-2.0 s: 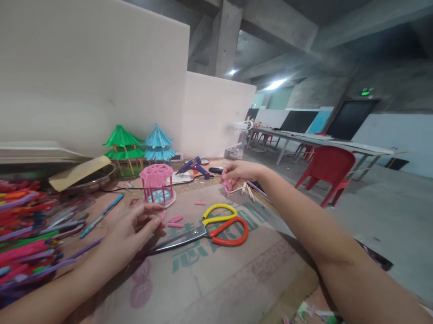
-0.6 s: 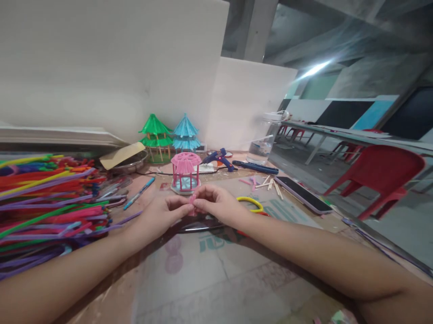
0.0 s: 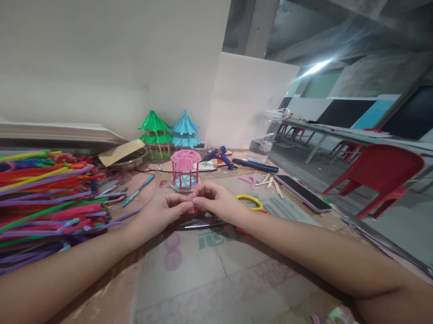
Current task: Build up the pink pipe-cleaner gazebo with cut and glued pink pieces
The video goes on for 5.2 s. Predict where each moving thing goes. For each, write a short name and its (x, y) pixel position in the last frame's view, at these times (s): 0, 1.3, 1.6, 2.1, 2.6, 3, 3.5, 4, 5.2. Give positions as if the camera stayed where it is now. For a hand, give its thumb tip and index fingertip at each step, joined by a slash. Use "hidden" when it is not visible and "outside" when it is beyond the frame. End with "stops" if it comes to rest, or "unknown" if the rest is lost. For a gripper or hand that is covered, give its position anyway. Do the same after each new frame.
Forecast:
scissors with yellow and orange handles: (229, 224) (226, 216) (241, 206) (229, 195) (228, 201) (228, 201) (229, 201) (228, 202) (228, 216)
short pink pipe-cleaner piece: (193, 198) (185, 193) (185, 192) (188, 196) (190, 200) (190, 200) (191, 200) (190, 199) (188, 197)
short pink pipe-cleaner piece: (191, 207) (186, 197) (185, 197) (188, 200) stops
left hand: (195, 204)/(194, 215) (192, 196)/(190, 206) (190, 197)/(189, 205) (192, 202)/(195, 207) stops
right hand: (191, 202)/(194, 199) (248, 221)/(222, 212) (237, 212)/(223, 201) (222, 207)/(215, 193) (223, 216)/(217, 201) (224, 217)/(219, 206) (227, 217)/(221, 207) (228, 215)/(220, 208) (237, 223)/(225, 212)

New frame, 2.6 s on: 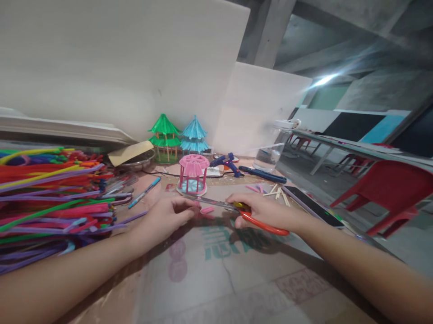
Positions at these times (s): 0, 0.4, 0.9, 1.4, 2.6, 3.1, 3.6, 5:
scissors with yellow and orange handles: (237, 210) (237, 210) (238, 210) (237, 210) (236, 226) (236, 232) stops
short pink pipe-cleaner piece: (198, 205) (198, 205) (199, 206) (198, 205) (197, 202) (200, 207) (232, 200) hidden
left hand: (199, 210)/(203, 213) (199, 210)/(203, 213) (200, 212)/(203, 213) (201, 210)/(204, 214) (201, 206)/(202, 212) (204, 210)/(203, 216) (205, 203)/(202, 209) (160, 206)/(167, 207)
right hand: (231, 225)/(224, 208) (232, 226)/(226, 214) (236, 227)/(229, 215) (236, 225)/(227, 216) (246, 234)/(233, 221) (198, 207)/(198, 207) (229, 193)/(231, 197) (216, 207)/(214, 214)

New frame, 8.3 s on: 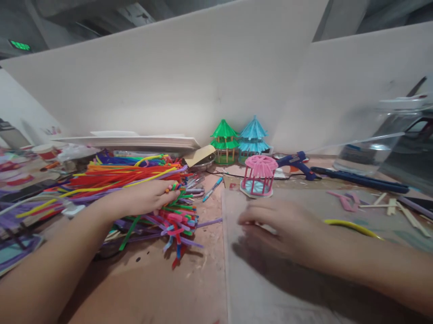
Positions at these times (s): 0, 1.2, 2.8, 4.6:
left hand: (181, 192)/(168, 202) (175, 200)/(170, 206) (160, 228)/(176, 222) (157, 224)/(167, 222)
right hand: (246, 222)/(240, 227) (189, 198)/(185, 199) (195, 209)/(191, 207) (181, 208)/(186, 210)

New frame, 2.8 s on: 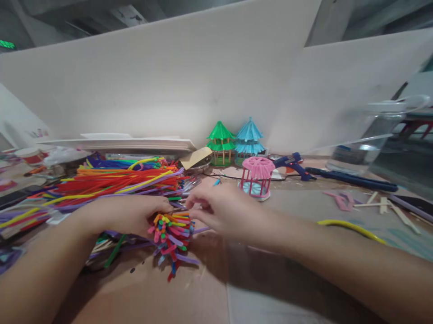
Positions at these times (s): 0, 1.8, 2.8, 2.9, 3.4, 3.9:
long pink pipe cleaner: hidden (184, 198) (198, 192) (219, 176) (266, 243) (266, 243)
left hand: (157, 236)/(173, 228) (153, 232)/(164, 229) (159, 233)/(170, 221) unknown
right hand: (194, 215)/(190, 213) (179, 213)/(183, 215) (209, 155)/(213, 163) (233, 129)/(242, 145) (208, 172)/(200, 190) (183, 218)/(189, 221)

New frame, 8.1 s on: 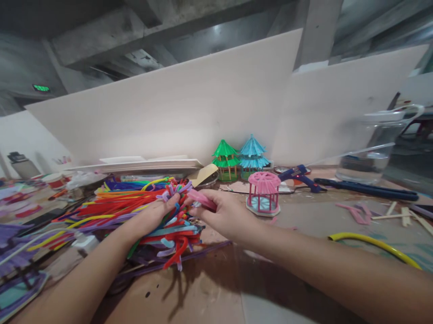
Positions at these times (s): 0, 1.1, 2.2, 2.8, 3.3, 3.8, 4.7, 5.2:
long pink pipe cleaner: (260, 257) (260, 257) (321, 264) (259, 268) (256, 286) (261, 285) (269, 283) (269, 283)
pair of long pink pipe cleaners: (198, 197) (221, 184) (327, 266) (256, 263) (251, 273) (258, 275) (272, 279) (272, 279)
bundle of pink, yellow, blue and orange pipe cleaners: hidden hidden hidden hidden hidden (140, 197) (145, 194) (146, 183)
large pile of multicolored pipe cleaners: (139, 214) (145, 216) (149, 211) (149, 225) (154, 228) (146, 229) (148, 231) (149, 237)
long green pipe cleaner: hidden hidden (157, 231) (157, 231) (157, 231) (168, 189) (232, 234) (232, 234)
left hand: (179, 197)/(184, 205) (189, 231)/(196, 214) (276, 260)/(273, 254) (148, 220)/(167, 213) (134, 214)/(150, 205) (135, 197)/(142, 192) (123, 197)/(132, 197) (143, 192)/(151, 183)
right hand: (192, 210)/(185, 207) (217, 191)/(207, 202) (342, 155)/(332, 163) (292, 265)/(263, 269) (247, 275)/(240, 276) (195, 306)/(184, 275) (178, 187)/(170, 176) (169, 220)/(176, 196)

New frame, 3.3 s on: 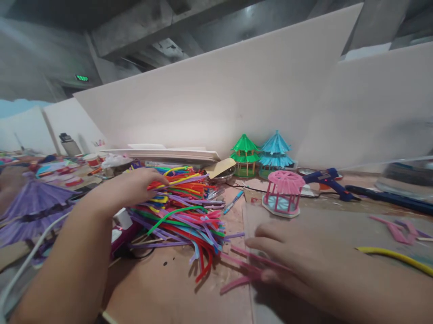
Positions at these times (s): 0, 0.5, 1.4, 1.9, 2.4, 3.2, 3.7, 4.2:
long pink pipe cleaner: (264, 274) (269, 275) (277, 275) stops
pair of long pink pipe cleaners: (260, 262) (268, 265) (282, 271) stops
bundle of pink, yellow, blue and orange pipe cleaners: hidden (161, 179) (166, 176) (167, 167) (143, 103) (206, 130) (322, 85) outside
large pile of multicolored pipe cleaners: (173, 207) (167, 207) (168, 208) (169, 213) (164, 204) (173, 204) (171, 201) (169, 199)
long green pipe cleaner: (176, 212) (186, 175) (241, 226) stops
left hand: (156, 193)/(169, 187) (157, 179)/(163, 175) (148, 177)/(155, 178) (164, 175)/(171, 167) (150, 115)/(153, 91) (206, 138)/(217, 117) unknown
right hand: (257, 261)/(250, 261) (205, 278)/(197, 251) (196, 174)/(189, 163) (186, 202)/(193, 182) (180, 198)/(183, 191) (216, 105)/(209, 104) outside unknown

